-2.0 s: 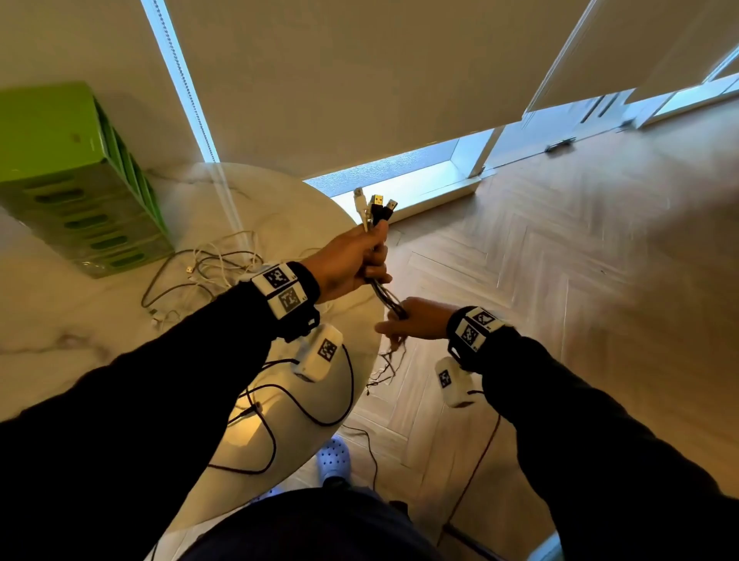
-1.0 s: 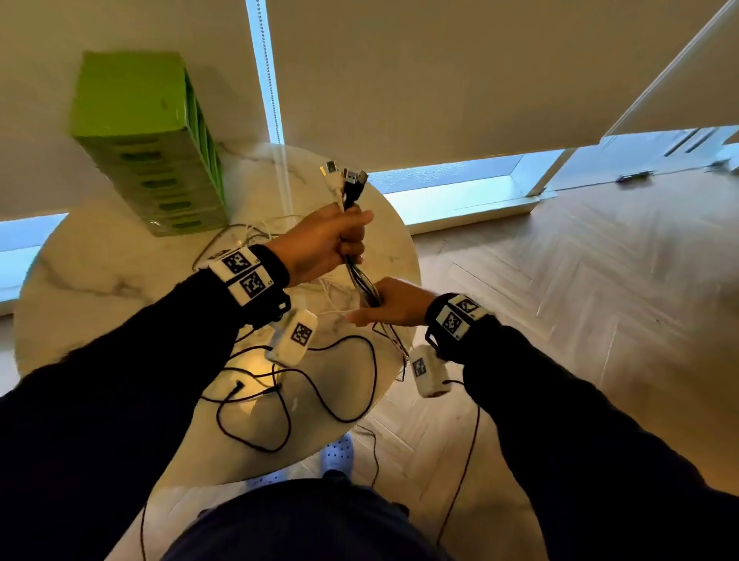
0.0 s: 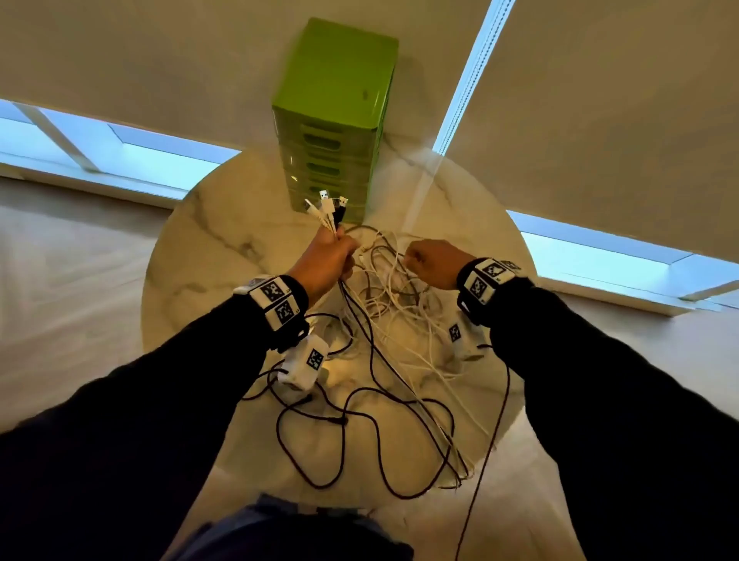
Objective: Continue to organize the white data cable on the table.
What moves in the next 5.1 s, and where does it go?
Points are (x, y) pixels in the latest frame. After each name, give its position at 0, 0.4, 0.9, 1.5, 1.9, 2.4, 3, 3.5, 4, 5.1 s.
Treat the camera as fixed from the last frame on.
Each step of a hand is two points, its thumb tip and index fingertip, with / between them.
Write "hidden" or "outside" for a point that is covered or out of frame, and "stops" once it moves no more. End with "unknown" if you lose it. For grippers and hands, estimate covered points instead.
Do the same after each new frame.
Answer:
bundle of black and white data cables: (350, 301) (359, 295) (358, 297) (356, 314) (344, 325) (335, 315) (335, 317) (320, 274) (334, 311) (324, 314)
white data cable: (393, 283) (387, 258) (393, 219) (366, 262) (348, 299) (342, 336) (347, 267) (349, 306) (347, 287) (350, 299)
left hand: (353, 245)/(340, 240) (367, 251)/(352, 250) (366, 256)/(357, 247) (358, 231)/(368, 246) (342, 234)/(352, 259) (304, 215)/(317, 248) (343, 224)/(360, 260) (285, 174)/(299, 197) (345, 222)/(361, 257) (356, 210)/(356, 234)
right hand: (406, 257)/(414, 266) (399, 250)/(397, 233) (415, 182)/(413, 184) (368, 253)/(361, 252) (348, 283)/(340, 277) (361, 330)/(365, 347) (359, 256)/(358, 268) (387, 325)/(395, 346) (351, 247)/(346, 259) (351, 248)/(348, 260)

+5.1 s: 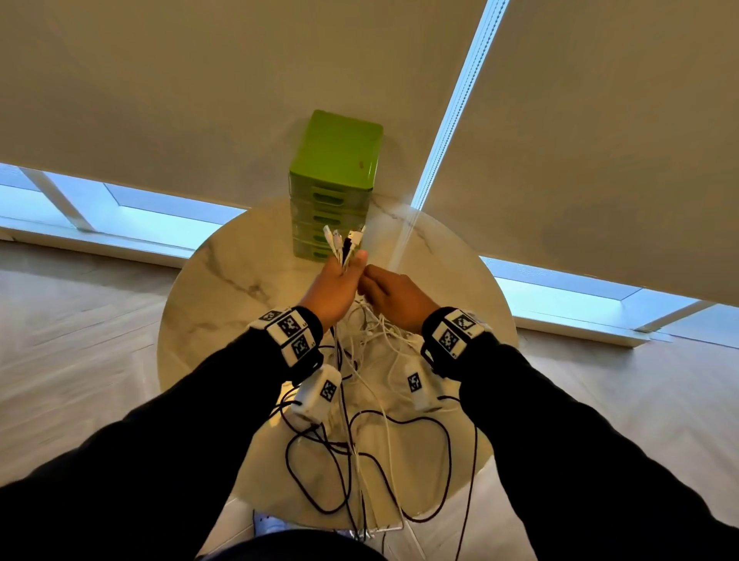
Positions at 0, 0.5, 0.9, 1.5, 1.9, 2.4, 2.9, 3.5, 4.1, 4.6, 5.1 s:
bundle of black and white data cables: (339, 333) (356, 334) (422, 352) (513, 410) (510, 397) (522, 407) (497, 383) (526, 393) (463, 372) (387, 358) (356, 358)
white data cable: (369, 310) (399, 307) (487, 316) (552, 430) (589, 428) (534, 409) (557, 419) hidden hidden hidden hidden
left hand: (367, 246)/(362, 268) (392, 263)/(384, 259) (470, 271)/(463, 276) (567, 350)/(567, 362) (549, 322)/(551, 342) (561, 337)/(561, 358) (515, 303)/(517, 324) (569, 323)/(562, 344) (517, 298)/(501, 299) (402, 288)/(395, 293) (366, 295)/(363, 309)
right hand: (362, 277)/(357, 288) (407, 308)/(408, 313) (490, 329)/(481, 339) (531, 468)/(524, 428) (594, 443)/(586, 458) (525, 405)/(520, 409) (554, 423)/(549, 436) (482, 433)/(514, 463) (428, 452)/(442, 430) (438, 357)/(434, 361) (396, 357)/(385, 351)

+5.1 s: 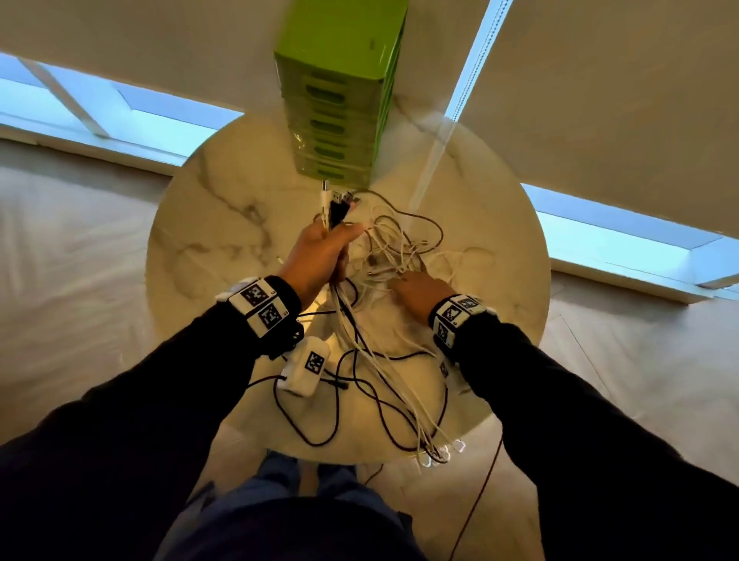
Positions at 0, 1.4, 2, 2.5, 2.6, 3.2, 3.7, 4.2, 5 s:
bundle of black and white data cables: (342, 301) (364, 278) (368, 283) (363, 300) (358, 300) (366, 292) (356, 290) (364, 295) (324, 251)
dark gray data cable: (416, 217) (416, 217) (416, 217) (399, 249) (398, 245) (388, 268) (385, 239) (366, 212) (380, 223)
left hand: (360, 225)/(352, 243) (387, 210)/(376, 208) (392, 212)/(386, 222) (389, 226)/(367, 240) (386, 228)/(364, 244) (369, 206)/(376, 226) (342, 201)/(352, 222) (345, 195)/(364, 226) (304, 130)/(324, 145)
right hand: (399, 299)/(389, 290) (408, 262)/(422, 270) (428, 236)/(430, 234) (408, 271)/(392, 271) (398, 270)/(390, 263) (372, 235)/(383, 240) (388, 240)/(383, 250) (358, 238)/(365, 245) (421, 244)/(428, 265)

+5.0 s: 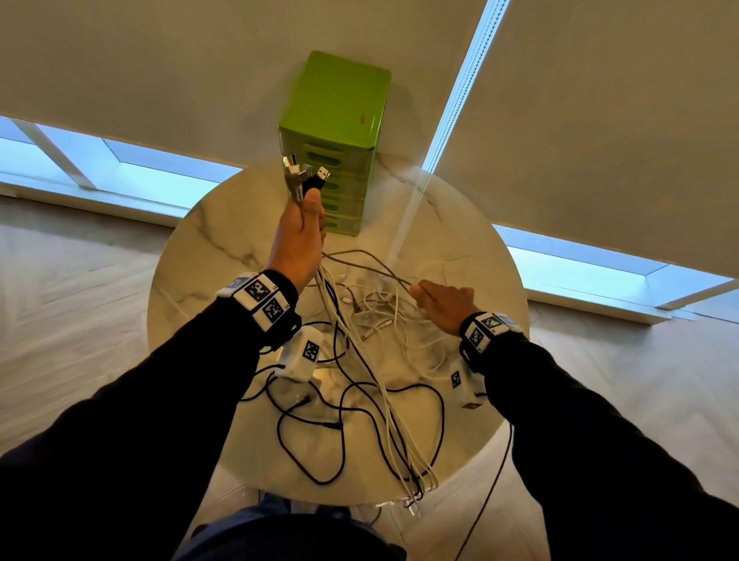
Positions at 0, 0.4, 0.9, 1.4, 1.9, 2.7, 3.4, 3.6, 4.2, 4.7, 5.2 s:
bundle of black and white data cables: (329, 295) (350, 318) (316, 286) (342, 330) (311, 306) (450, 344) (485, 397) (489, 399) (477, 376) (512, 385) (517, 375)
dark gray data cable: (375, 266) (365, 235) (355, 284) (349, 253) (367, 267) (480, 310) (539, 430) (523, 382) (515, 432) hidden hidden
left hand: (310, 192)/(327, 203) (338, 228)/(360, 257) (267, 185)/(285, 206) (339, 230)/(354, 261) (293, 202)/(305, 216) (485, 259)/(504, 259) (536, 320)/(549, 333) (539, 324)/(557, 332) (516, 294)/(534, 302) (554, 333)/(540, 359) (580, 308)/(569, 310)
right hand: (412, 283)/(419, 302) (357, 249)/(349, 253) (399, 315)/(396, 329) (347, 256)/(345, 265) (403, 294)/(408, 307) (461, 322)/(468, 337) (536, 444)/(567, 410) (483, 416)/(471, 387) (514, 447)/(539, 405) (491, 418)/(509, 450) (468, 465)/(488, 454)

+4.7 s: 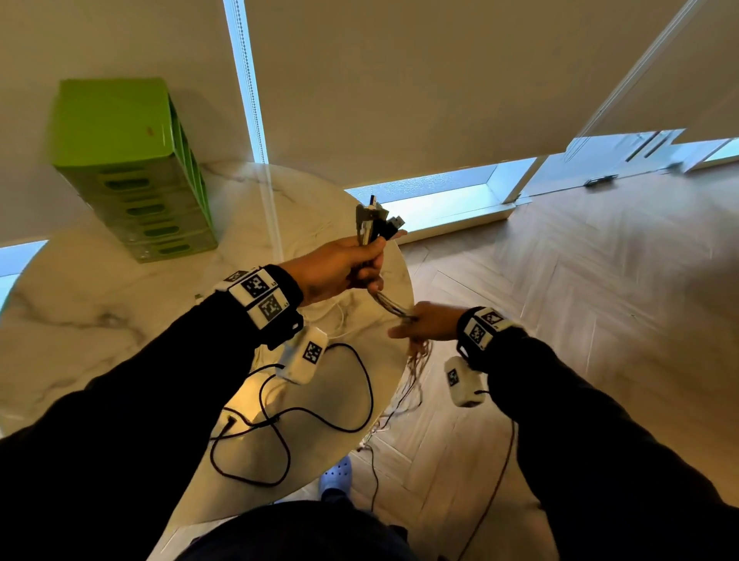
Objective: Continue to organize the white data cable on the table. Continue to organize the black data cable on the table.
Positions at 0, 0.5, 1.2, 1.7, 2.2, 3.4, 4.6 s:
bundle of black and white data cables: (381, 297) (383, 289) (264, 275) (174, 307) (202, 325) (264, 314) (239, 310)
white data cable: (248, 301) (248, 301) (248, 301) (248, 301) (248, 301) (253, 244) (227, 242)
left hand: (382, 239)/(379, 263) (386, 210)/(381, 216) (249, 209)/(260, 229) (114, 247)/(159, 244) (137, 257)/(162, 277) (264, 258)/(261, 260) (209, 244)/(212, 254)
right hand: (386, 335)/(409, 350) (391, 382)/(400, 364) (249, 288)/(262, 303) (160, 324)/(179, 335) (211, 351)/(226, 352) (261, 240)/(257, 232) (246, 245)/(249, 256)

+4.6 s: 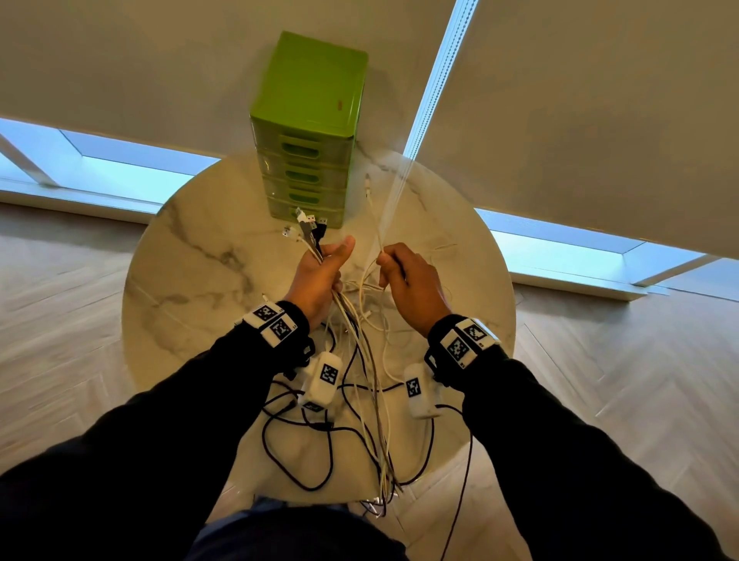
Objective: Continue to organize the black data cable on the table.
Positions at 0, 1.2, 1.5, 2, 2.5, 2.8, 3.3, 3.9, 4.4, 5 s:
bundle of black and white data cables: (349, 315) (309, 304) (333, 315) (309, 308) (333, 329) (336, 320) (300, 296) (333, 315) (301, 298) (417, 329)
white data cable: (375, 254) (366, 299) (371, 281) (348, 299) (365, 248) (324, 285) (349, 294) (331, 267) (365, 274) (459, 330)
left hand: (351, 240)/(348, 249) (263, 204)/(274, 218) (321, 225)/(328, 233) (280, 209)/(281, 225) (339, 243)/(342, 264) (319, 230)/(332, 255) (270, 184)/(279, 209) (320, 211)/(333, 237) (267, 183)/(275, 200) (445, 229)/(447, 251)
right hand: (384, 256)/(381, 267) (408, 306)/(417, 326) (384, 265)/(388, 286) (379, 291)/(386, 321) (386, 252)/(388, 272) (330, 274)/(324, 292) (412, 307)/(414, 321) (341, 260)/(344, 280) (421, 292)/(429, 303) (425, 326)/(426, 315)

